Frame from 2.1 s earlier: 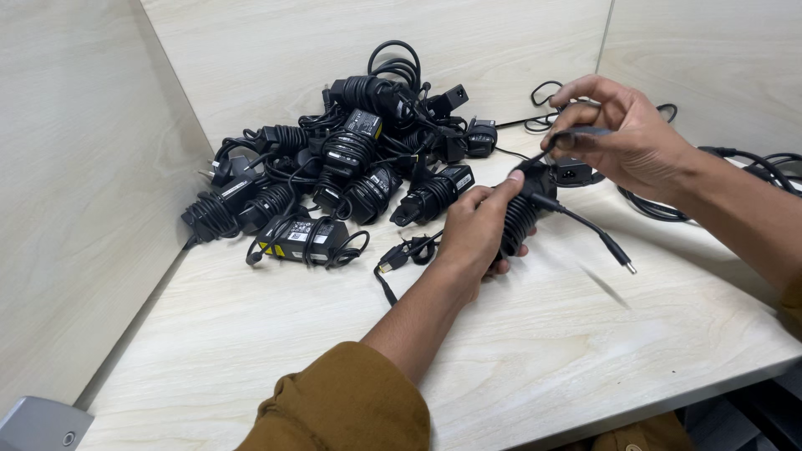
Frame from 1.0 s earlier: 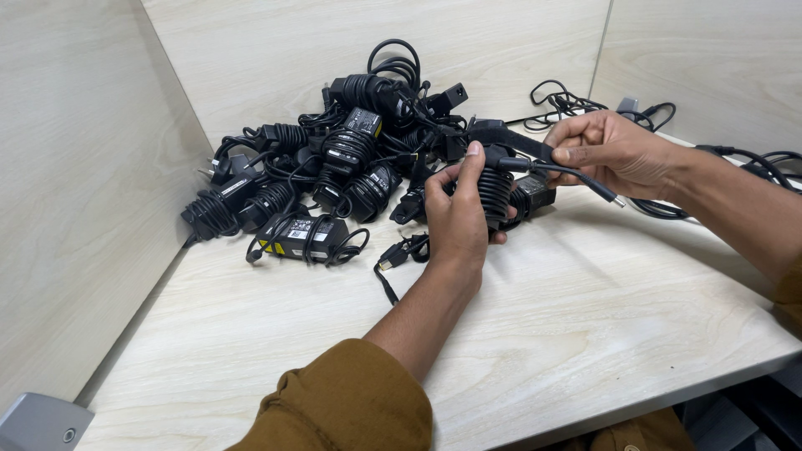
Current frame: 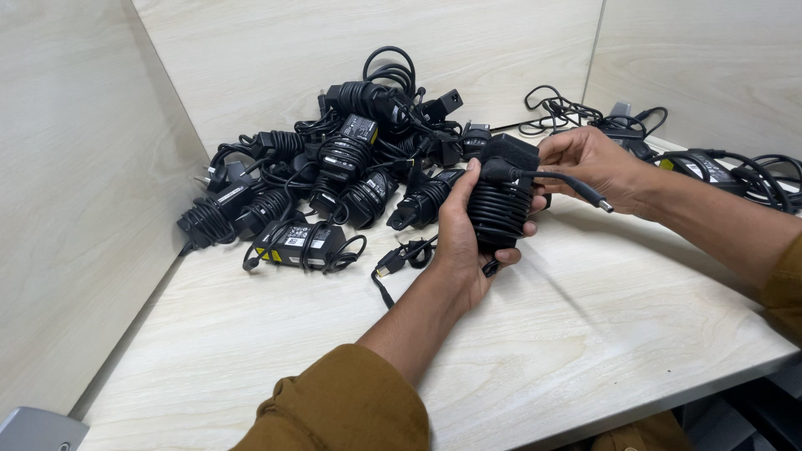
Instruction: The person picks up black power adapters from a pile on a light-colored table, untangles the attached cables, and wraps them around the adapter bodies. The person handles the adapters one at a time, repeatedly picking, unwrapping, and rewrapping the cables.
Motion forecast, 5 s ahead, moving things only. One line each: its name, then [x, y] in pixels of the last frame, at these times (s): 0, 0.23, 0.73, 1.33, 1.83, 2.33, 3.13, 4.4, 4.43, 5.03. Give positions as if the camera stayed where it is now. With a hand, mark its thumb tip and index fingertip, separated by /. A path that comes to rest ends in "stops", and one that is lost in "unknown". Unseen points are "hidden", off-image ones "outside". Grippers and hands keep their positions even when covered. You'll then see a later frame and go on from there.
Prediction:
black power adapter with tightly coiled cable and strap: [501, 197] [503, 195] [500, 197] [501, 204] [502, 208] [518, 204] [505, 151] [484, 162] stops
black power adapter with white label and long cable: hidden hidden hidden hidden hidden hidden hidden [555, 161] [552, 158] [527, 156]
left hand: [475, 161]/[531, 188] [476, 160]/[528, 187] [484, 159]/[489, 188] [516, 182]/[475, 199] [516, 191]/[471, 201] [515, 176]/[488, 193] [509, 179]/[481, 169] [516, 192]/[489, 179] [516, 192]/[489, 179] [478, 161]/[473, 173]
right hand: [534, 176]/[529, 172] [536, 166]/[531, 162] [535, 178]/[515, 183] [525, 181]/[532, 190] [520, 189]/[497, 171] [536, 178]/[512, 174] [542, 141]/[544, 144] [553, 152]/[571, 171] [556, 146]/[566, 171] [567, 164]/[519, 156]

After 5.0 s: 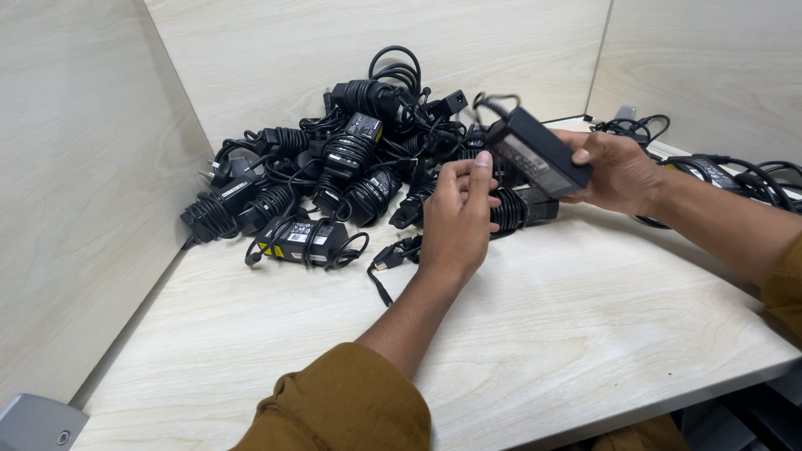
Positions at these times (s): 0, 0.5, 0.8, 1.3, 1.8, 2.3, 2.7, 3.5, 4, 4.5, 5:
black power adapter with white label and long cable: [538, 154] [517, 257] [518, 266] [523, 276] [496, 244] [505, 216] [497, 207] [496, 192] [495, 204] [514, 215] [521, 205]
left hand: [489, 157]/[483, 170] [500, 188]/[504, 180] [522, 191]/[531, 192] [546, 211]/[570, 206] [521, 179]/[480, 161] [535, 194]/[519, 187] [527, 195]/[473, 175] [528, 192]/[482, 155] [540, 196]/[497, 180] [550, 252]/[513, 219] [534, 238]/[512, 168]
right hand: [578, 163]/[529, 154] [538, 160]/[536, 171] [534, 184]/[515, 129] [549, 143]/[536, 130] [547, 125]/[551, 133] [565, 116]/[590, 130] [556, 142]/[582, 153] [527, 241]/[516, 233] [531, 197]/[521, 192] [538, 175]/[536, 171] [537, 178]/[526, 179]

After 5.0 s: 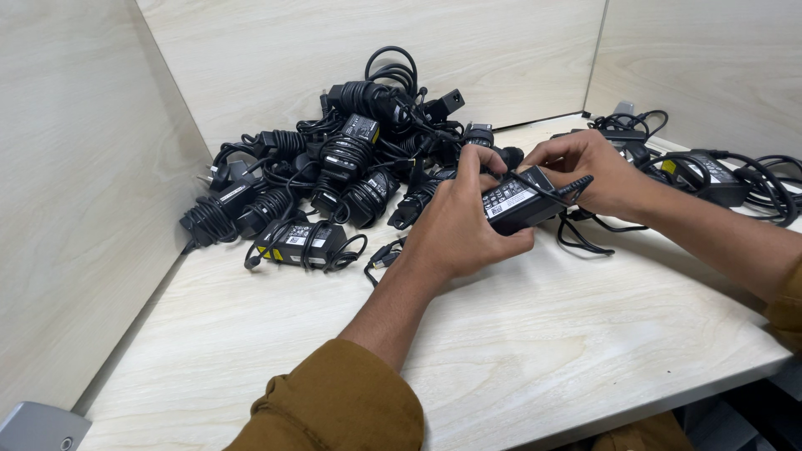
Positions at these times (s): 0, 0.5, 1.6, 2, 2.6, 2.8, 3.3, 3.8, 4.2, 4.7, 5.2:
black power adapter with white label and long cable: [511, 204] [493, 189] [462, 192] [463, 196] [464, 196] [464, 196] [462, 196] [450, 190] [450, 188] [484, 201] [536, 232]
left hand: [524, 238]/[500, 168] [520, 208]/[490, 160] [501, 212]/[441, 168] [494, 206]/[452, 179] [490, 211]/[449, 181] [489, 213]/[450, 182] [486, 213]/[446, 185] [472, 209]/[433, 178] [471, 205]/[433, 174] [513, 227]/[478, 211] [579, 271]/[534, 242]
right hand: [527, 177]/[517, 178] [521, 210]/[515, 204] [524, 216]/[513, 203] [535, 162]/[514, 199] [540, 201]/[531, 203] [547, 210]/[531, 189] [550, 169]/[556, 162] [551, 172]/[532, 166] [550, 156]/[549, 176] [561, 119]/[551, 125] [538, 156]/[531, 153]

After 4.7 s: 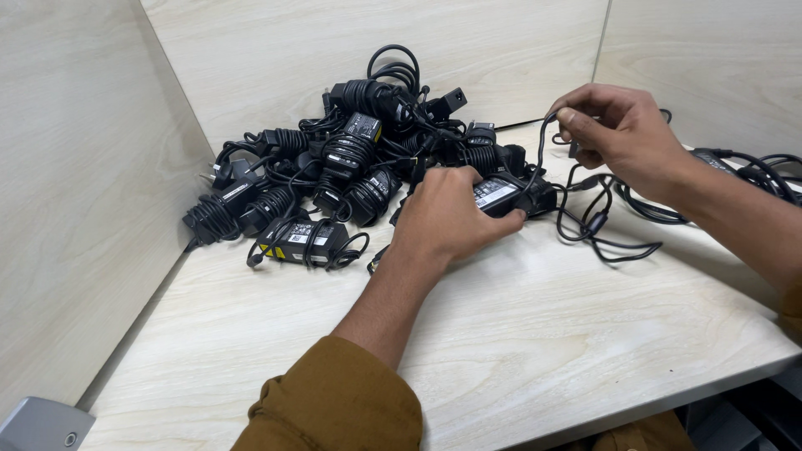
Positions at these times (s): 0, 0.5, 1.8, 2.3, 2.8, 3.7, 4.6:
black power adapter with white label and long cable: [486, 199] [538, 230] [456, 171] [460, 174] [488, 163] [450, 183] [493, 211]
left hand: [515, 225]/[480, 209] [581, 269]/[536, 240] [481, 185]/[429, 146] [480, 188]/[432, 141] [507, 185]/[468, 124] [477, 212]/[417, 163] [522, 240]/[491, 202]
right hand: [565, 117]/[554, 123] [541, 154]/[534, 152] [525, 184]/[534, 188] [536, 173]/[568, 199] [560, 189]/[592, 216] [525, 201]/[517, 190] [556, 155]/[543, 129]

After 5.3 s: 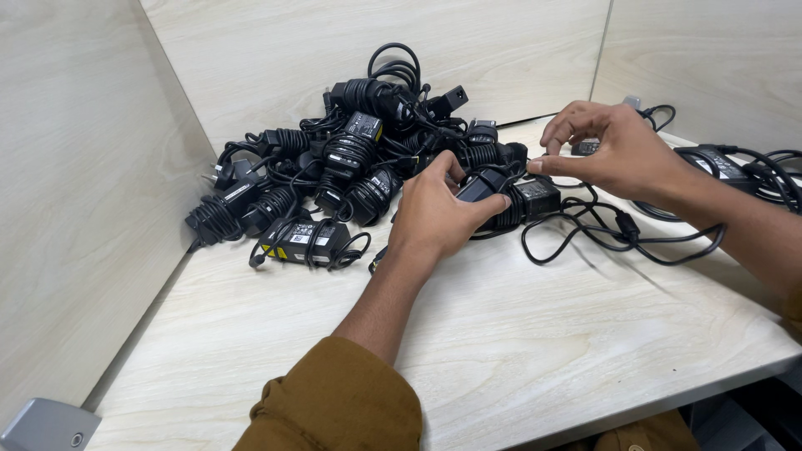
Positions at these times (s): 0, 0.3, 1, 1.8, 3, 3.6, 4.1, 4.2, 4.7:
black power adapter with white label and long cable: [476, 193] [481, 198] [469, 187] [470, 189] [548, 223] [522, 191] [475, 161] [475, 165] [463, 169]
left hand: [504, 207]/[465, 191] [509, 220]/[470, 188] [492, 200]/[461, 150] [494, 212]/[456, 159] [573, 262]/[530, 195] [540, 211]/[517, 151] [502, 163]/[478, 141] [496, 174]/[467, 147] [475, 186]/[446, 151]
right hand: [534, 174]/[558, 169] [546, 164]/[544, 165] [548, 153]/[564, 194] [532, 171]/[539, 167] [540, 171]/[538, 174] [540, 173]/[545, 198] [517, 211]/[499, 193] [519, 211]/[509, 196] [527, 202]/[516, 170]

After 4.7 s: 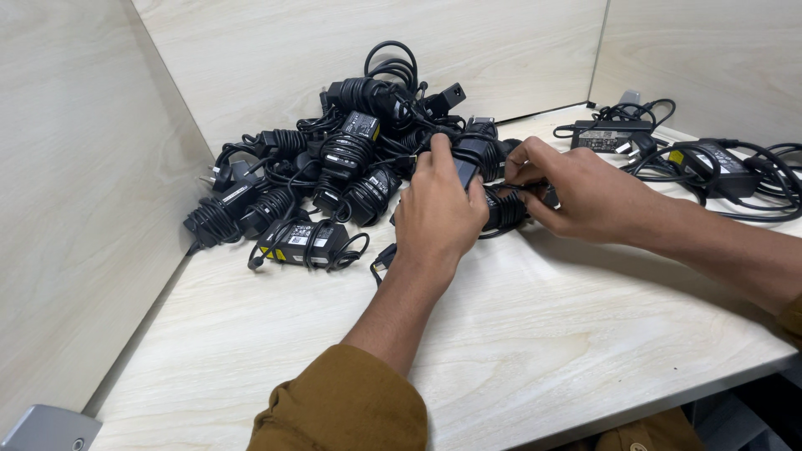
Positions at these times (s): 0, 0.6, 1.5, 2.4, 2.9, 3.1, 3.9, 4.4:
black power adapter with white label and long cable: [461, 169] [472, 184] [467, 184] [462, 170] [469, 162] [464, 163] [472, 208] [531, 244]
left hand: [473, 186]/[444, 151] [499, 213]/[457, 193] [489, 193]/[463, 216] [482, 153]/[476, 196] [493, 154]/[472, 183] [488, 148]/[473, 183] [488, 171]/[479, 215] [548, 204]/[532, 259]
right hand: [526, 201]/[514, 170] [522, 216]/[511, 183] [557, 121]/[544, 123] [514, 191]/[509, 190] [506, 213]/[502, 183] [518, 194]/[503, 171] [539, 154]/[532, 142] [548, 147]/[544, 148]

